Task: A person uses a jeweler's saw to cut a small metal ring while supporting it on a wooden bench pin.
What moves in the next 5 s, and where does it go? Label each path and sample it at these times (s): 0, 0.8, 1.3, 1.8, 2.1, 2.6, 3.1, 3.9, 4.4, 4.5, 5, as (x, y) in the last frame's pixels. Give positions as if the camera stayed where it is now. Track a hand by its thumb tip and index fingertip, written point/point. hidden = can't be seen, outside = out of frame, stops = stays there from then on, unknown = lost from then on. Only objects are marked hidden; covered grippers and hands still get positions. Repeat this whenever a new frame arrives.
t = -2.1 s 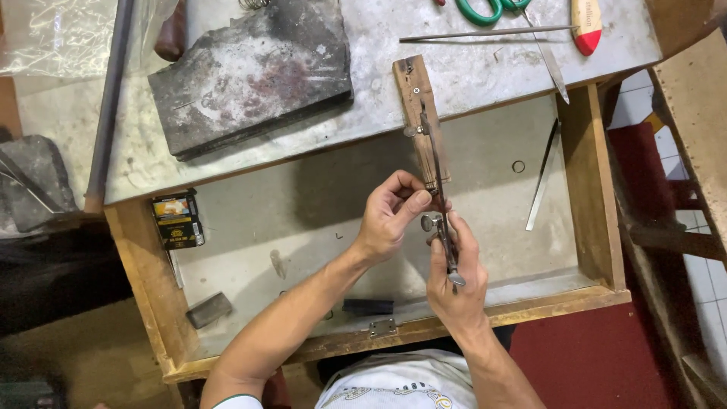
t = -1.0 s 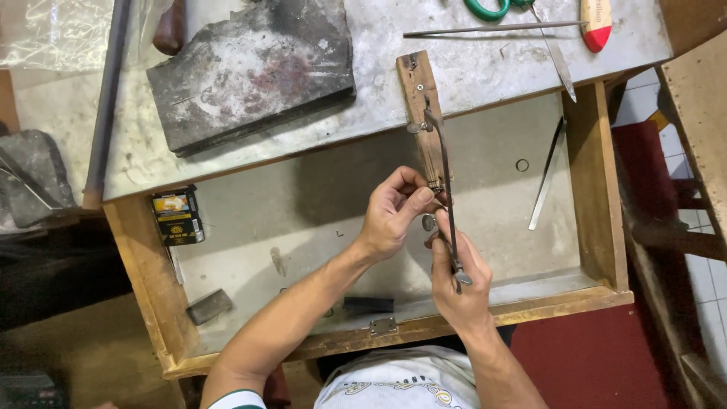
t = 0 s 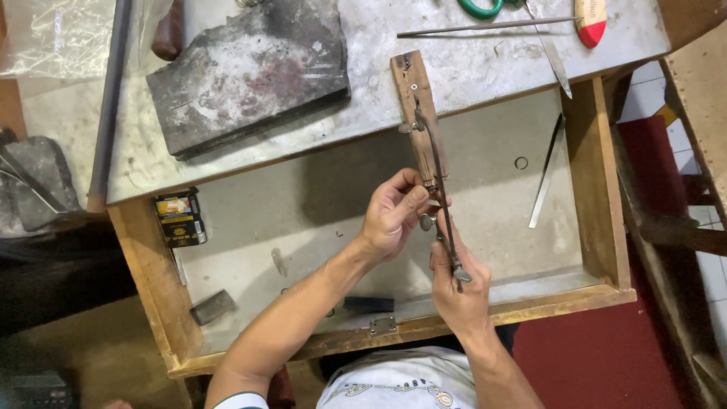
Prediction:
jeweler's saw with black handle: (443, 200) (441, 200) (443, 200) (444, 203) (445, 212) (449, 226) stops
left hand: (425, 188)/(427, 190) (428, 191)/(436, 193) (424, 190)/(438, 188) (421, 191)/(438, 186) (422, 191)/(439, 188) (422, 193)/(438, 186) stops
right hand: (438, 244)/(439, 213) (437, 244)/(439, 214) (439, 245)/(440, 214) (439, 248)/(442, 219) (441, 256)/(446, 225) (445, 271)/(450, 241) (447, 276)/(452, 245) (446, 277)/(449, 247) stops

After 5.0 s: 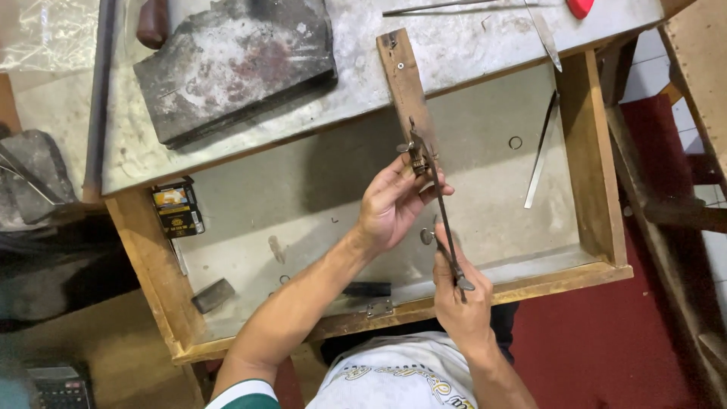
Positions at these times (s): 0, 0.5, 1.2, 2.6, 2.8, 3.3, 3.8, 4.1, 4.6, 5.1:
left hand: (414, 175)/(428, 164) (414, 174)/(427, 168) (414, 173)/(429, 168) (418, 173)/(420, 172) stops

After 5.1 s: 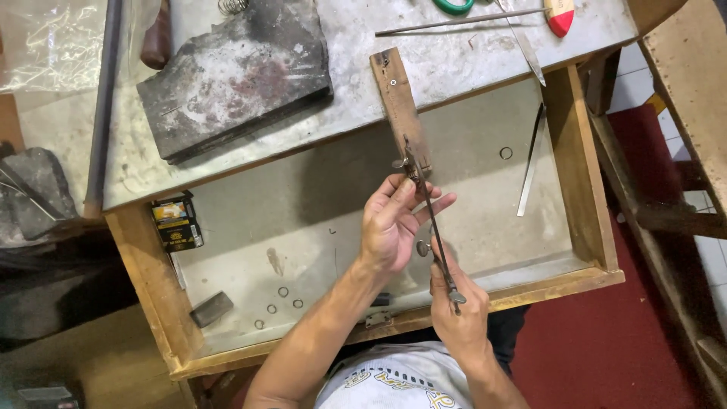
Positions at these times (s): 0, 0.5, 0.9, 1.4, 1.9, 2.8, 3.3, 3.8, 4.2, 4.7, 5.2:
jeweler's saw with black handle: (435, 228) (433, 224) (430, 215) (430, 201) (432, 210) (429, 198) (429, 209) (431, 209) (431, 208) (428, 199) (432, 211)
right hand: (434, 269)/(438, 240) (431, 266)/(436, 236) (430, 253)/(432, 223) (427, 240)/(423, 214) (432, 255)/(428, 228) (426, 248)/(428, 214) (429, 253)/(430, 222) (431, 244)/(427, 214) (428, 254)/(431, 222) (426, 247)/(429, 213) (431, 262)/(434, 230)

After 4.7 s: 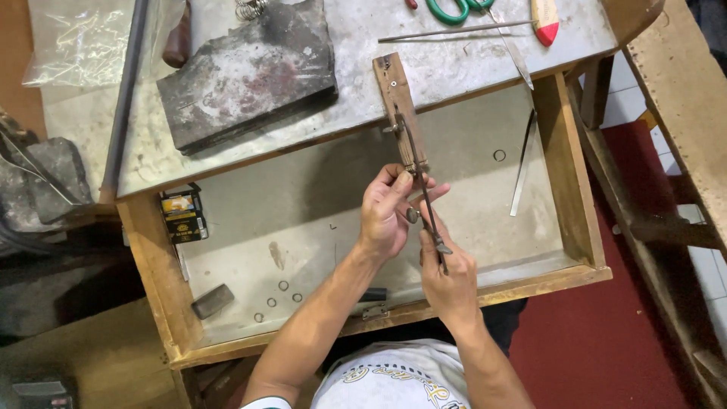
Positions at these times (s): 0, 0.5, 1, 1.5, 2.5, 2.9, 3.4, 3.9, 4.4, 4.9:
jeweler's saw with black handle: (424, 192) (425, 202) (427, 216) (421, 229) (429, 245) (431, 243) (454, 232) (473, 230) (464, 233) (427, 238)
small metal ring: (412, 173) (412, 174) (415, 187) (416, 196) (418, 210) (419, 216) (430, 231) (436, 240) (438, 243) (432, 232)
left hand: (406, 174)/(408, 178) (405, 178)/(407, 180) (409, 189)/(409, 193) (410, 197)/(419, 197) (418, 222)/(412, 218) (415, 220)/(408, 218) (420, 233)/(416, 221) (426, 240)/(425, 221) (431, 243)/(430, 220) (432, 235)/(424, 212)
right hand: (421, 237)/(424, 205) (426, 252)/(429, 222) (429, 262)/(433, 232) (429, 265)/(431, 240) (430, 278)/(434, 254) (430, 277)/(436, 252) (440, 279)/(445, 251) (451, 274)/(454, 247) (455, 272)/(452, 243) (451, 260)/(443, 237)

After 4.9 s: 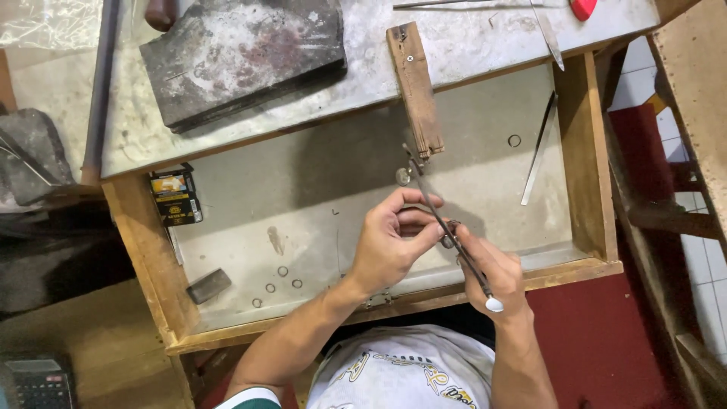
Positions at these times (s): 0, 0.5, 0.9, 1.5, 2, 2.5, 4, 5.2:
jeweler's saw with black handle: (451, 236) (498, 230) (543, 222) (519, 255) (554, 289) stops
small metal ring: (446, 225) (454, 226) (416, 189) (398, 180) (397, 188) (411, 216) (454, 210) (455, 206)
left hand: (447, 229)/(439, 203) (448, 232)/(445, 197) (412, 193)/(406, 176) (397, 188)/(388, 169) (393, 192)/(382, 174) (405, 225)/(393, 204) (442, 213)/(445, 206) (441, 212)/(445, 206)
right hand: (463, 253)/(456, 229) (471, 258)/(460, 225) (540, 254)/(542, 223) (538, 245)/(562, 214) (395, 318)/(399, 300) (395, 338)/(400, 317) (473, 208)/(463, 211) (464, 205)/(466, 198)

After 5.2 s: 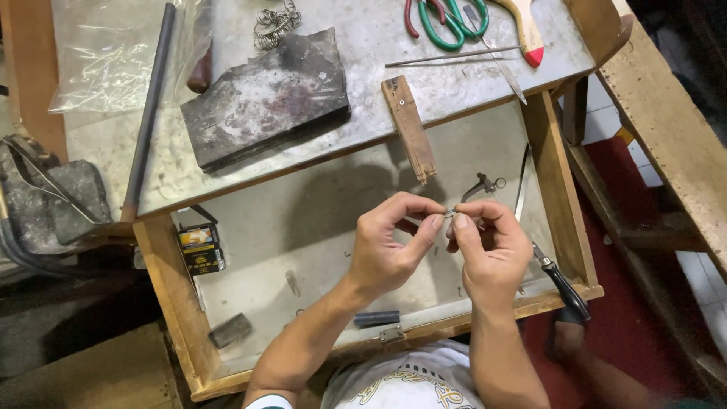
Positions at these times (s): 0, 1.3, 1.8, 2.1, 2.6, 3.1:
left hand: (439, 217)/(442, 212) (384, 218)/(387, 214) (384, 220)/(386, 215) (381, 219)/(383, 213) stops
right hand: (458, 214)/(459, 208) (437, 303)/(440, 300) (467, 239)/(462, 232) (714, 203)/(709, 197) outside outside

